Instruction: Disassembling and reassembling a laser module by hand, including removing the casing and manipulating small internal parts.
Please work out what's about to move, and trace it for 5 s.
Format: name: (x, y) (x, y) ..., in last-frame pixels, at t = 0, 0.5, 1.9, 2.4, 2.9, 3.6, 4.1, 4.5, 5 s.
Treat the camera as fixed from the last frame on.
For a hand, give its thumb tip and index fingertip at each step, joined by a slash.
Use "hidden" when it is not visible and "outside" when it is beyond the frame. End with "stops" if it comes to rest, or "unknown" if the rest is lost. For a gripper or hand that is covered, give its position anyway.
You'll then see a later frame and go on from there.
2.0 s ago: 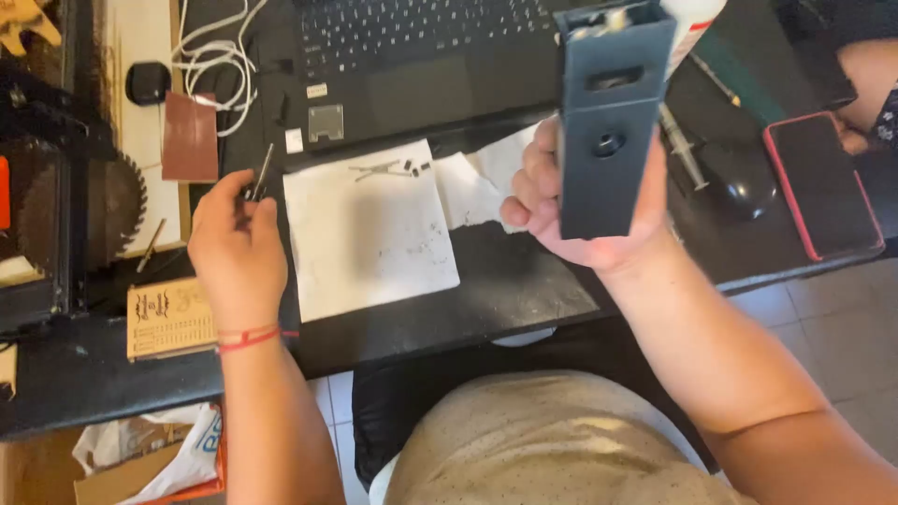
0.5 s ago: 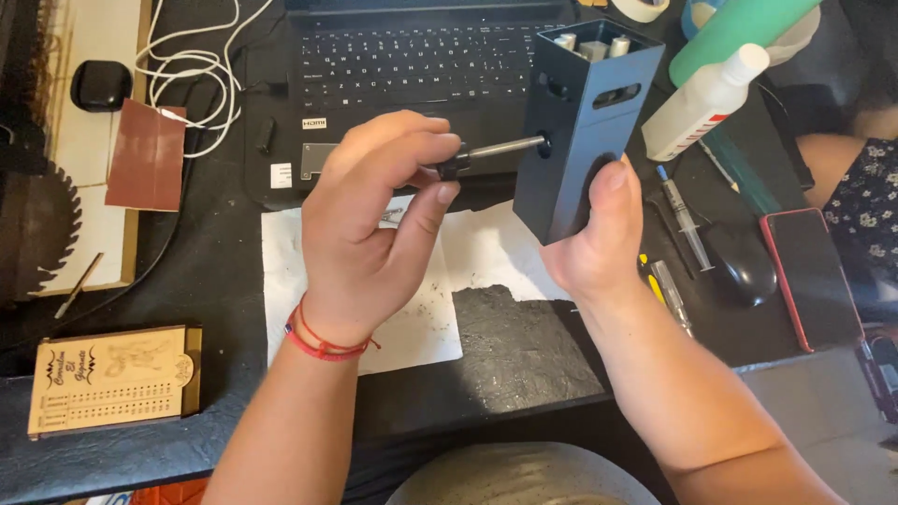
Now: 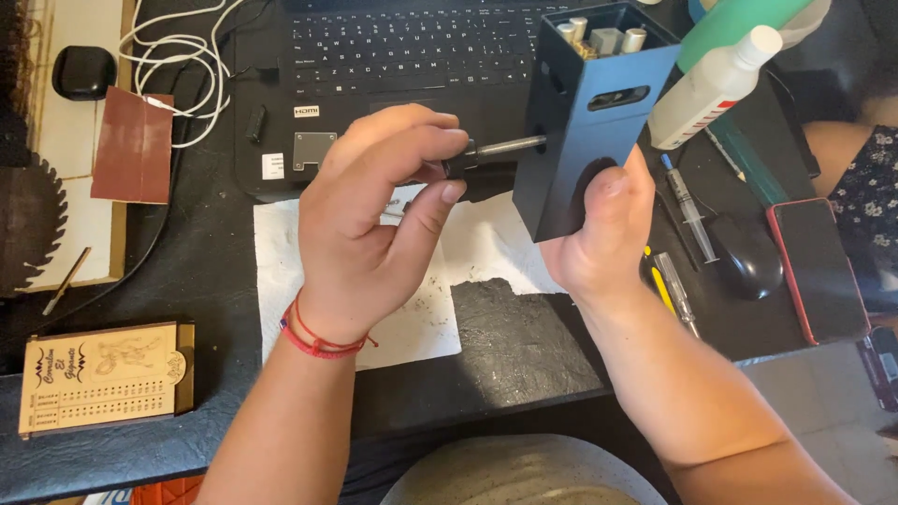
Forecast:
dark blue rectangular laser module: (592, 123) (570, 137) (540, 150) (485, 178) (476, 180) (473, 180) (483, 185) (489, 195) (480, 197)
left hand: (448, 175)/(458, 148) (455, 181)/(462, 156) (464, 189)/(457, 143) (456, 181)/(467, 173) (436, 179)/(464, 139) (441, 178)/(434, 139) (428, 185)/(437, 145) (459, 186)/(457, 151) (453, 190)/(451, 149)
right hand: (614, 179)/(563, 113) (590, 198)/(547, 142) (554, 206)/(535, 151) (482, 222)/(533, 161) (466, 206)/(523, 152) (453, 226)/(528, 159) (460, 221)/(529, 161) (473, 219)/(539, 165) (455, 238)/(535, 170)

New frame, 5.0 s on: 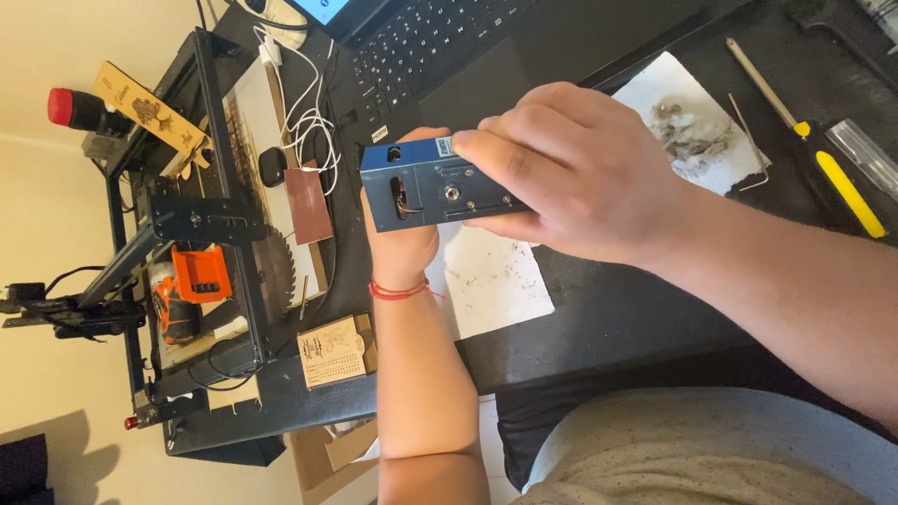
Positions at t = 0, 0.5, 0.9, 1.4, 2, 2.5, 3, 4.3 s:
dark blue rectangular laser module: (442, 182) (446, 180) (449, 184) (454, 171) (463, 123) (461, 133) (462, 131) (459, 140)
left hand: (440, 176)/(439, 134) (438, 178)/(445, 141) (440, 183)/(441, 144) (446, 176)/(437, 147) (428, 184)/(398, 153) (410, 171)/(403, 132) (432, 180)/(429, 171) (376, 188)/(352, 168)
right hand: (453, 219)/(466, 143) (469, 217)/(466, 134) (470, 209)/(470, 138) (478, 210)/(476, 122) (494, 131)/(504, 163) (498, 115)/(475, 172) (493, 120)/(475, 154) (490, 137)/(467, 158)

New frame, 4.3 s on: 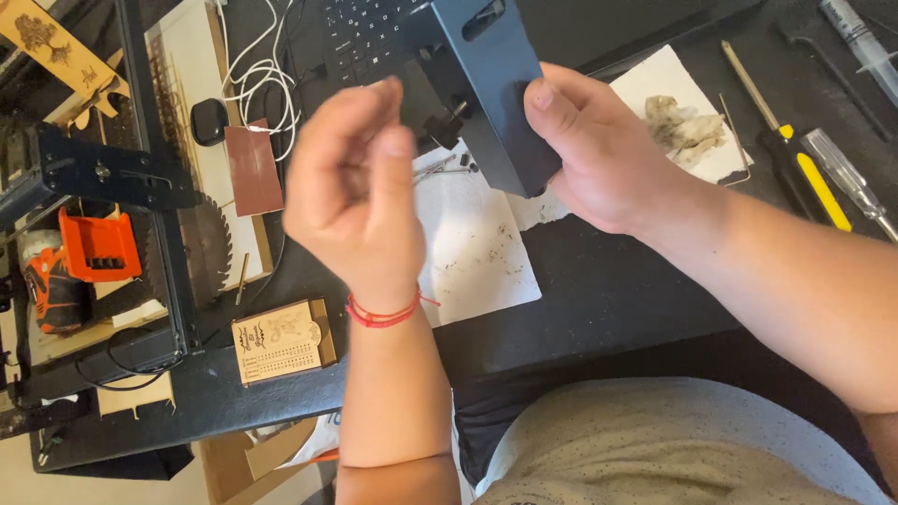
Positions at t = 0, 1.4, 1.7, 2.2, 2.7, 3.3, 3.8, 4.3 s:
dark blue rectangular laser module: (488, 91) (473, 135) (471, 143) (472, 148) (467, 146) (476, 145) (478, 173) (474, 180)
left hand: (394, 133)/(368, 102) (469, 121)/(456, 110) (438, 159)/(427, 152) (410, 171)/(398, 161) (409, 177)/(394, 165) (411, 180)/(394, 165) (409, 184)/(390, 168) (405, 191)/(384, 171)
right hand: (535, 87)/(486, 118) (493, 181)/(525, 82) (491, 188)/(528, 87) (486, 191)/(528, 95) (497, 202)/(513, 92) (494, 190)/(516, 82) (483, 187)/(530, 113) (477, 195)/(522, 117)

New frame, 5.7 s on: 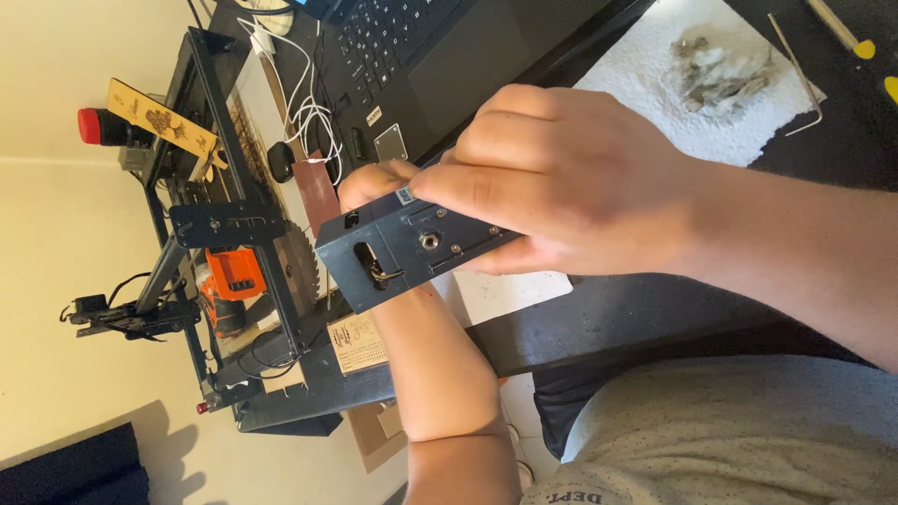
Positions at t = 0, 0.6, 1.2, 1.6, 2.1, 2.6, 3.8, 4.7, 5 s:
dark blue rectangular laser module: (415, 241) (412, 242) (418, 227) (430, 123) (441, 153) (430, 126) (428, 134) (426, 146) (429, 142)
long thumbscrew with black knob: hidden hidden hidden (400, 176) (424, 179) (405, 160) (395, 181) (389, 185) (396, 180)
left hand: (439, 205)/(409, 185) (444, 202)/(409, 181) (438, 194)/(367, 149) (426, 212)/(373, 160) (409, 215)/(344, 173) (410, 191)/(405, 186) (405, 190)/(371, 175) (386, 197)/(364, 180) (398, 196)/(393, 176)
right hand: (468, 261)/(425, 181) (464, 252)/(424, 181) (459, 253)/(437, 168) (458, 132)/(450, 138) (474, 119)/(446, 176) (449, 152)/(436, 121) (444, 156)/(435, 126) (449, 192)/(436, 106) (450, 191)/(440, 103)

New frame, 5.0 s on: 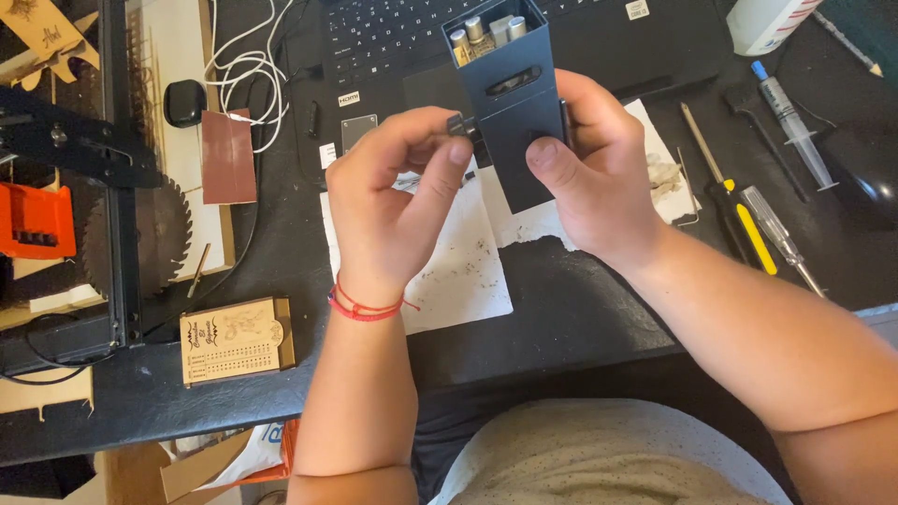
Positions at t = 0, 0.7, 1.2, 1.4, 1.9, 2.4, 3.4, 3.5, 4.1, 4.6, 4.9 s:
dark blue rectangular laser module: (511, 107) (505, 102) (492, 117) (495, 114) (500, 111) (502, 107) (497, 107) (497, 108) (500, 106) (484, 144) (495, 123)
left hand: (458, 144)/(458, 124) (424, 149)/(444, 162) (446, 146)/(446, 107) (446, 146)/(450, 121) (414, 177)/(404, 165) (448, 140)/(453, 133) (424, 144)/(422, 133) (421, 138)/(418, 123) (431, 141)/(422, 103) (452, 187)/(415, 65) (435, 149)/(406, 46)
right hand: (537, 147)/(515, 84) (533, 145)/(514, 83) (509, 174)/(520, 98) (510, 177)/(525, 96) (513, 172)/(535, 89) (517, 169)/(535, 85) (515, 169)/(527, 88) (515, 168)/(525, 90) (519, 165)/(525, 89) (482, 199)/(513, 115) (485, 169)/(531, 90)

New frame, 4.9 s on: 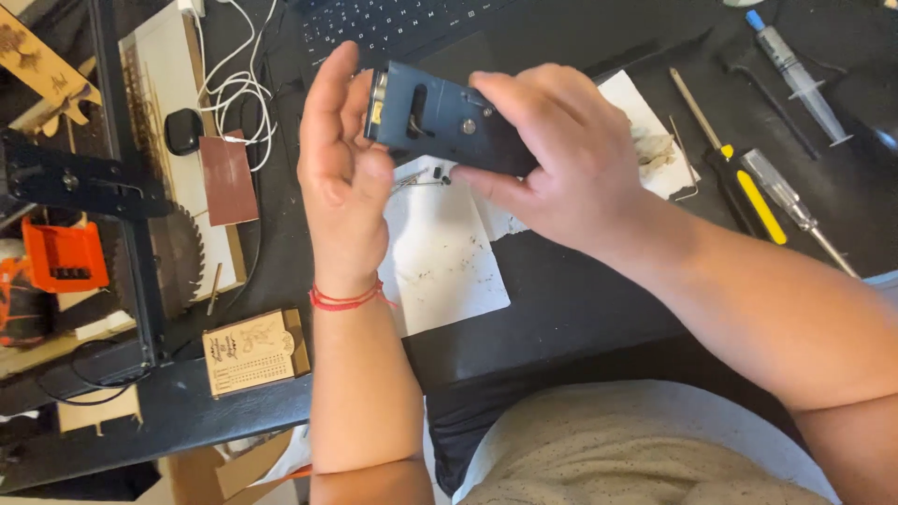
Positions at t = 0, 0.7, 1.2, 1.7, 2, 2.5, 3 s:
dark blue rectangular laser module: (449, 121) (455, 113) (453, 116) (454, 117) (448, 126) (435, 155) (445, 182)
left hand: (379, 159)/(351, 55) (414, 156)/(430, 122) (433, 152)/(438, 135) (434, 152)/(429, 133) (421, 168)/(404, 89) (459, 207)/(392, 127) (460, 232)/(403, 197)
right hand: (447, 168)/(480, 83) (457, 161)/(486, 83) (450, 161)/(489, 84) (446, 159)/(489, 85) (467, 169)/(454, 103) (480, 211)/(442, 132) (472, 236)/(456, 132)

